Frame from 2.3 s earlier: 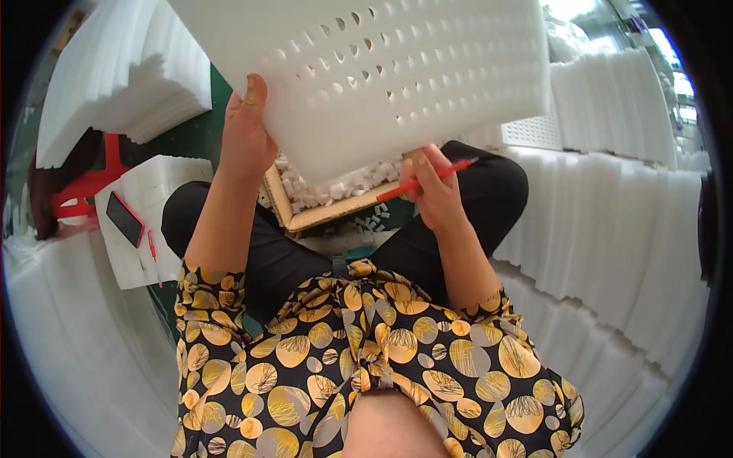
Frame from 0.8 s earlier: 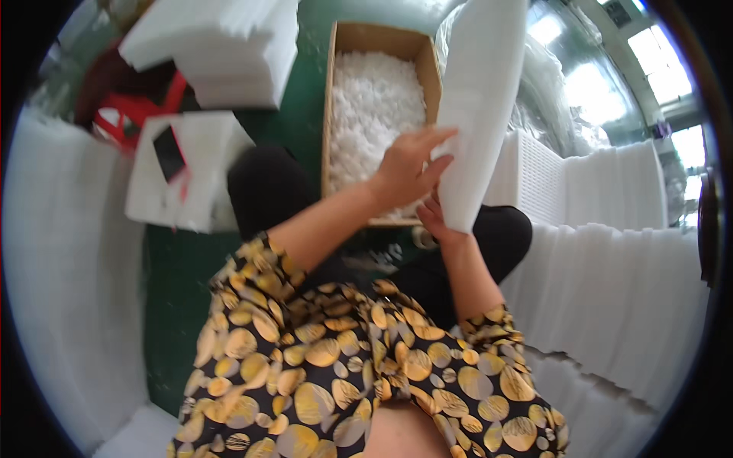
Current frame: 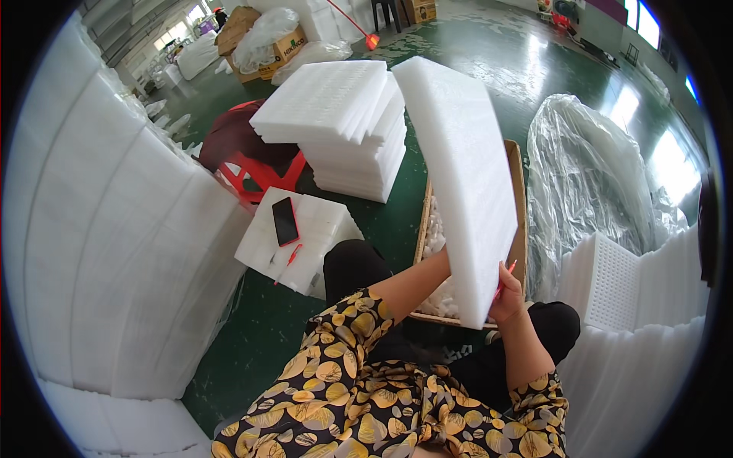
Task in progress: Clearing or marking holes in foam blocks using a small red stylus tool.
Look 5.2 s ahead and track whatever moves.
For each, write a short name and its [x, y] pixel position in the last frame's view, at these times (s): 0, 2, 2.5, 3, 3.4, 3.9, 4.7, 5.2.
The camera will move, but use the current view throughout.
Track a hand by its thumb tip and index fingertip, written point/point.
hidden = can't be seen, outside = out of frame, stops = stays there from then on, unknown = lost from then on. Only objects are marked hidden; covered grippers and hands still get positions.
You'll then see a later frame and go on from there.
white perforated foam sheet: [464, 172] [502, 174] [511, 183] [491, 189] [497, 206] [498, 218] [511, 240] [511, 241]
red stylus tool: [504, 281] [510, 242] [530, 256] [508, 267] [503, 292] [533, 262] [525, 280] [527, 275]
right hand: [500, 262]/[480, 259] [510, 227]/[502, 232] [520, 235]/[511, 242] [512, 249]/[505, 257] [503, 265]/[498, 283] [529, 245]/[523, 261] [512, 266]/[512, 283] [511, 264]/[508, 279]

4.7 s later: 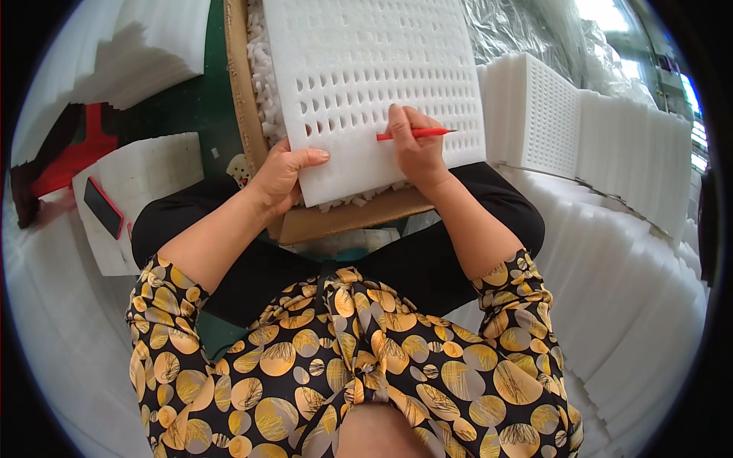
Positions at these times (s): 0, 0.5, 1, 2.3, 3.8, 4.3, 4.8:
white perforated foam sheet: [376, 74] [377, 77] [381, 76] [392, 82] stops
red stylus tool: [416, 133] [416, 126] [405, 137] [389, 146] [413, 152] [404, 159] [423, 148]
left hand: [321, 161]/[327, 138] [325, 159]/[331, 137] [329, 158]/[335, 135] [346, 175]/[349, 137] [335, 158]/[338, 139] stops
right hand: [388, 115]/[394, 139] [385, 113]/[385, 138] [386, 111]/[388, 136] [364, 121]/[373, 144] [398, 127]/[404, 152] [376, 139]/[389, 158] [390, 132]/[399, 152]

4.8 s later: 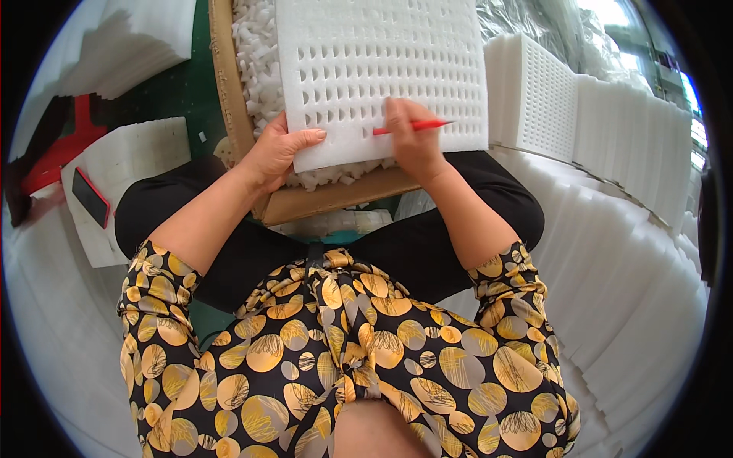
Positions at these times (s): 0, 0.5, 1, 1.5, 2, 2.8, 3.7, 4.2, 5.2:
white perforated foam sheet: [380, 55] [385, 54] [385, 52] [388, 52] [388, 56] [383, 38] [369, 71] [367, 72] [372, 79]
red stylus tool: [412, 126] [396, 131] [401, 125] [385, 134] [370, 154] [387, 170] [460, 91] [425, 132] [389, 153]
left hand: [321, 138]/[324, 116] [325, 136]/[326, 114] [326, 125]/[328, 112] [327, 120]/[333, 113] [328, 117]/[338, 116] [328, 126]/[338, 115] [299, 117]/[302, 114] [302, 121]/[306, 121] [307, 119]/[311, 118]
right hand: [378, 110]/[388, 131] [362, 115]/[372, 135] [355, 118]/[363, 139] [365, 111]/[369, 135] [340, 128]/[350, 147] [390, 145]/[374, 144] [443, 67]/[428, 85] [405, 104]/[403, 133] [372, 113]/[375, 140]

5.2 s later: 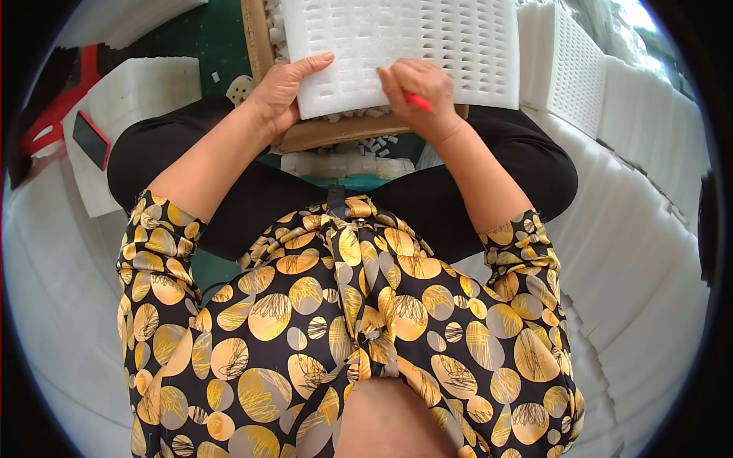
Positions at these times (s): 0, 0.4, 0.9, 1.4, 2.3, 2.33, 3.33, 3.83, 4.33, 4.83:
white perforated foam sheet: [399, 25] [404, 24] [403, 21] [409, 22] [409, 20] [410, 20] [412, 19] [423, 18] [414, 21] [419, 22]
red stylus tool: [416, 100] [452, 79] [445, 76] [405, 89] [470, 75] [468, 76] [423, 71] [419, 73] [489, 67] [453, 65]
left hand: [327, 60]/[330, 63] [328, 61]/[335, 64] [332, 74]/[335, 68] [339, 75]/[345, 71] [339, 65]/[344, 64] [341, 66]/[346, 65] [350, 67]/[349, 67] [351, 55]/[354, 64] [352, 65]/[350, 64] [354, 75]/[350, 68]
right hand: [400, 57]/[402, 86] [436, 50]/[427, 80] [412, 54]/[410, 81] [366, 67]/[382, 91] [465, 48]/[454, 69] [457, 48]/[448, 69] [397, 44]/[403, 71] [389, 47]/[390, 74] [487, 40]/[469, 61] [453, 35]/[444, 66]

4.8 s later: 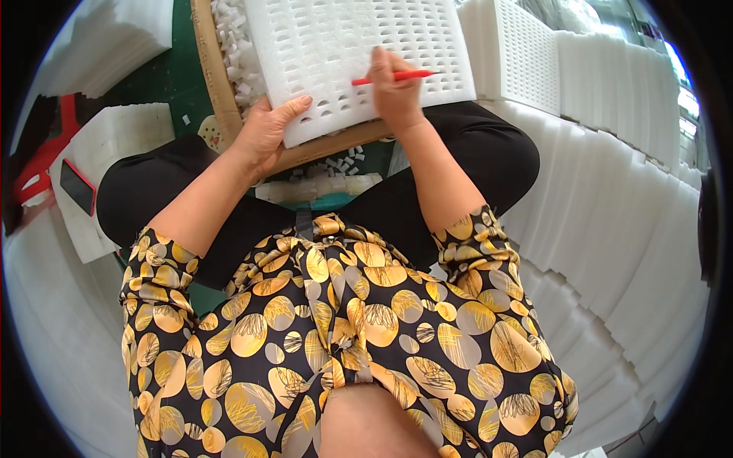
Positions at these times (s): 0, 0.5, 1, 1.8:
red stylus tool: [394, 77] [383, 76] [386, 80] [433, 63]
right hand: [389, 49]/[386, 80] [359, 57]/[370, 83] [353, 60]/[356, 87] [423, 41]/[410, 65]

